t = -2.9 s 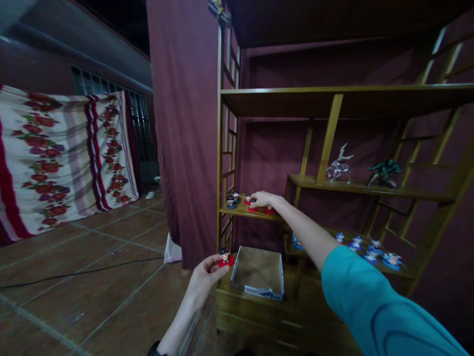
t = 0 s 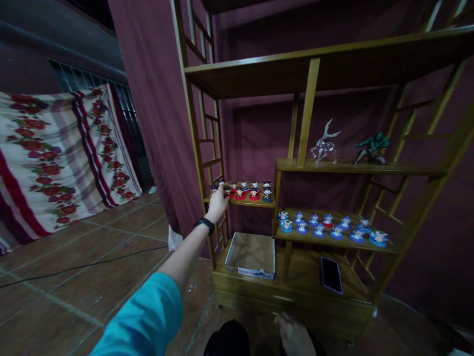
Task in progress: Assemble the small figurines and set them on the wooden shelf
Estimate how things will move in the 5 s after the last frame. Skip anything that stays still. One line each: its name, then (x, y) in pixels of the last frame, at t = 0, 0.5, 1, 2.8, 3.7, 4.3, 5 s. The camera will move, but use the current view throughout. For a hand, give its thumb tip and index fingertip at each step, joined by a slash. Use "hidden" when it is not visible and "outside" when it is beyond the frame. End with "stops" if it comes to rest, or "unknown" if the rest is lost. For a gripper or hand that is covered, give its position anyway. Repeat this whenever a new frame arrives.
black-haired figurine on red base: (227, 192) (228, 194) (228, 194) (228, 192) (233, 203) (240, 224) (250, 250)
left hand: (228, 198)/(224, 185) (231, 230)/(236, 218) (251, 272)/(250, 273) (232, 202)/(228, 191) (235, 208)/(229, 188) (244, 251)/(252, 231) (246, 260)/(245, 240)

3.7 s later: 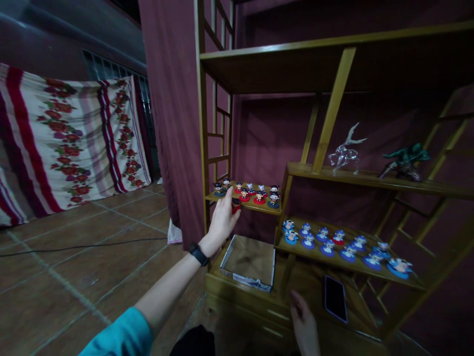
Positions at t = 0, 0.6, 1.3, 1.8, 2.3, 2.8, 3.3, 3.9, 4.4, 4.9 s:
black-haired figurine on red base: (236, 205) (241, 228) (248, 259) (242, 265) (245, 270) (244, 278) (250, 281) (264, 291) (269, 293) (255, 288)
left hand: (237, 210)/(233, 188) (242, 260)/(253, 239) (242, 271)/(243, 247) (243, 279)/(244, 263) (247, 286)/(243, 264) (245, 289)/(244, 276) (247, 288)/(248, 272) (247, 302)/(258, 277) (252, 306)/(262, 280) (252, 298)/(255, 283)
right hand: (292, 304)/(291, 293) (243, 259)/(247, 245) (244, 265)/(246, 256) (240, 273)/(240, 269) (244, 278)/(243, 273) (243, 290)/(242, 278) (248, 291)/(247, 278) (254, 297)/(257, 287) (259, 300)/(263, 287) (255, 301)/(257, 289)

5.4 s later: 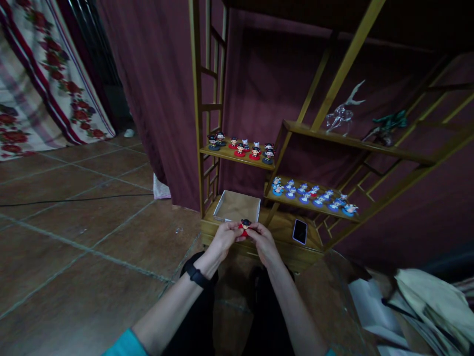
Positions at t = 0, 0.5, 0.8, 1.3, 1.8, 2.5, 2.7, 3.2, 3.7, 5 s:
black-haired figurine on red base: (244, 227) (242, 225) (243, 226) (242, 224) (237, 204) (222, 147) (226, 147) stops
left hand: (248, 230)/(248, 227) (244, 230)/(241, 220) (242, 232)/(242, 219) (246, 231)/(243, 219) (243, 214)/(240, 205) (226, 155)/(222, 146) (228, 153)/(223, 143) (230, 152)/(224, 146) (230, 152)/(226, 149) (228, 152)/(226, 150)
right hand: (249, 231)/(249, 229) (248, 232)/(250, 220) (248, 233)/(246, 223) (249, 230)/(250, 216) (246, 210)/(244, 203) (253, 228)/(251, 226) (257, 235)/(254, 233) (263, 243)/(260, 240) (264, 248)/(261, 246) (264, 257)/(263, 254)

